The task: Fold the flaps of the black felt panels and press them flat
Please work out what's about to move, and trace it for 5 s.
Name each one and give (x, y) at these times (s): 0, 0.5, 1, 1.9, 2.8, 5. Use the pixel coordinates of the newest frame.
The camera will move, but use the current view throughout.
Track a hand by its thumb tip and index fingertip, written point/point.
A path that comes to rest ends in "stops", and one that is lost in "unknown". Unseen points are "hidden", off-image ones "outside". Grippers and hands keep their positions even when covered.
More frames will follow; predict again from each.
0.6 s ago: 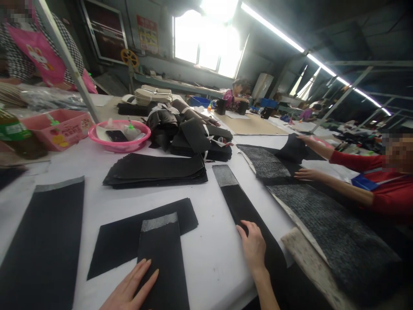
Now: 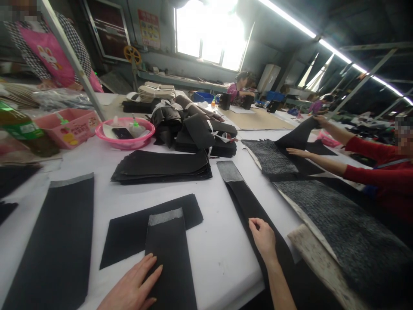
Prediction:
plain black felt panel: (259, 226) (259, 228) (264, 229) (263, 222) (265, 222) (246, 215)
left hand: (151, 290)/(162, 270) (175, 285)/(189, 264) (220, 261)/(229, 249) (244, 213)/(241, 205) (242, 204)/(241, 192) unknown
right hand: (251, 221)/(250, 224) (261, 218)/(259, 221) (264, 220)/(260, 224) (254, 226)/(250, 228) (259, 233)/(257, 236) (263, 192)/(266, 175)

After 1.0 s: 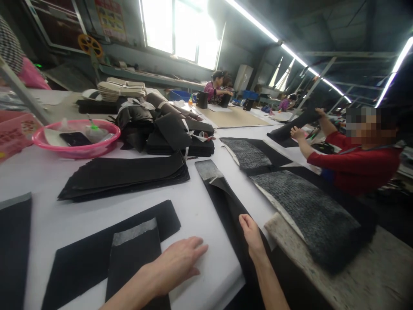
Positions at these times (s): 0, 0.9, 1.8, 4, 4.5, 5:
plain black felt panel: (241, 224) (239, 218) (241, 218) (217, 216) (148, 269) (130, 286)
left hand: (197, 268)/(206, 253) (222, 212)/(219, 203) (221, 202)/(219, 191) unknown
right hand: (240, 216)/(238, 220) (231, 223)/(228, 226) (235, 230)/(233, 234) (230, 191)/(234, 173) (159, 218)/(159, 212) (144, 234)/(149, 236)

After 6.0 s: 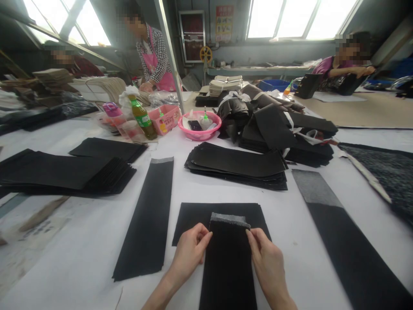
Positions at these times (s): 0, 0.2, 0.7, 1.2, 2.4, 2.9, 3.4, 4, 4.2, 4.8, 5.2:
plain black felt panel: (228, 270) (228, 267) (228, 263) (228, 264) (229, 261) (228, 261) (229, 262) (228, 264) (228, 265) stops

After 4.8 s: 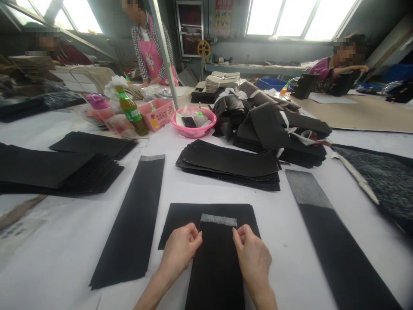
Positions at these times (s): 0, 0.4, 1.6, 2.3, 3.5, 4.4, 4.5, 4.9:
plain black felt panel: (216, 270) (216, 272) (217, 278) (215, 284) (213, 283) (213, 288) stops
left hand: (201, 230)/(196, 244) (200, 232)/(196, 244) (202, 237)/(215, 224) (201, 237)/(214, 224) (203, 228)/(204, 230) (210, 225)/(214, 223) (210, 226)/(214, 223) (209, 226)/(217, 220)
right hand: (237, 231)/(240, 242) (238, 231)/(240, 241) (238, 231)/(241, 236) (234, 240)/(224, 231) (225, 225)/(220, 218) (225, 225)/(219, 218) (224, 225)/(219, 222) (224, 226)/(219, 225)

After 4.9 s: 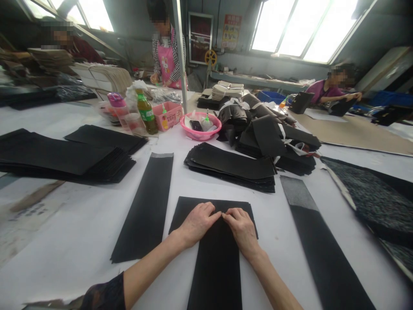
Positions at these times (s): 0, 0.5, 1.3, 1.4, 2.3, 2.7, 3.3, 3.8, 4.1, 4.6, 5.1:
left hand: (214, 217)/(221, 212) (214, 219)/(221, 214) (213, 220)/(223, 214) (213, 219)/(223, 213) (214, 220)/(228, 214) (216, 221)/(231, 215) (216, 220)/(231, 215) (212, 215)/(219, 214) (209, 213)/(213, 214) (207, 213)/(210, 215) (207, 215)/(209, 215)
right hand: (227, 217)/(223, 217) (228, 218)/(221, 216) (233, 218)/(224, 215) (233, 219)/(226, 216) (237, 221)/(233, 218) (238, 222)/(233, 217) (242, 222)/(235, 218) (226, 217)/(220, 210) (225, 217)/(217, 212) stops

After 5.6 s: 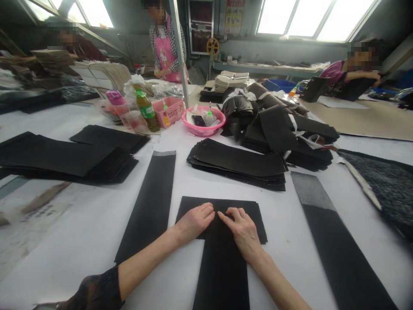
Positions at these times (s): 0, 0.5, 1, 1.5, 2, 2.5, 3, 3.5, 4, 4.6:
black felt panel with grey flap: (218, 214) (218, 214) (218, 213) (218, 214) (223, 215) (227, 218) (228, 218) (229, 218) (223, 218) (228, 225)
plain black felt panel: (223, 267) (222, 267) (223, 262) (223, 266) (222, 263) (224, 263) (224, 263) (224, 266) (223, 273) (222, 282)
left hand: (211, 217)/(215, 215) (211, 216)/(216, 214) (206, 218)/(214, 213) (205, 217)/(215, 212) (212, 223)/(221, 214) (214, 222)/(225, 215) (205, 221)/(216, 213) (203, 223)/(213, 214) (201, 223)/(211, 221) (205, 222)/(206, 221)
right hand: (229, 221)/(219, 212) (228, 222)/(219, 213) (229, 223)/(219, 213) (229, 222)/(219, 214) (234, 222)/(225, 214) (245, 225)/(236, 218) (250, 228)/(241, 220) (255, 229)/(248, 223) (238, 220)/(233, 215) (236, 228)/(236, 229)

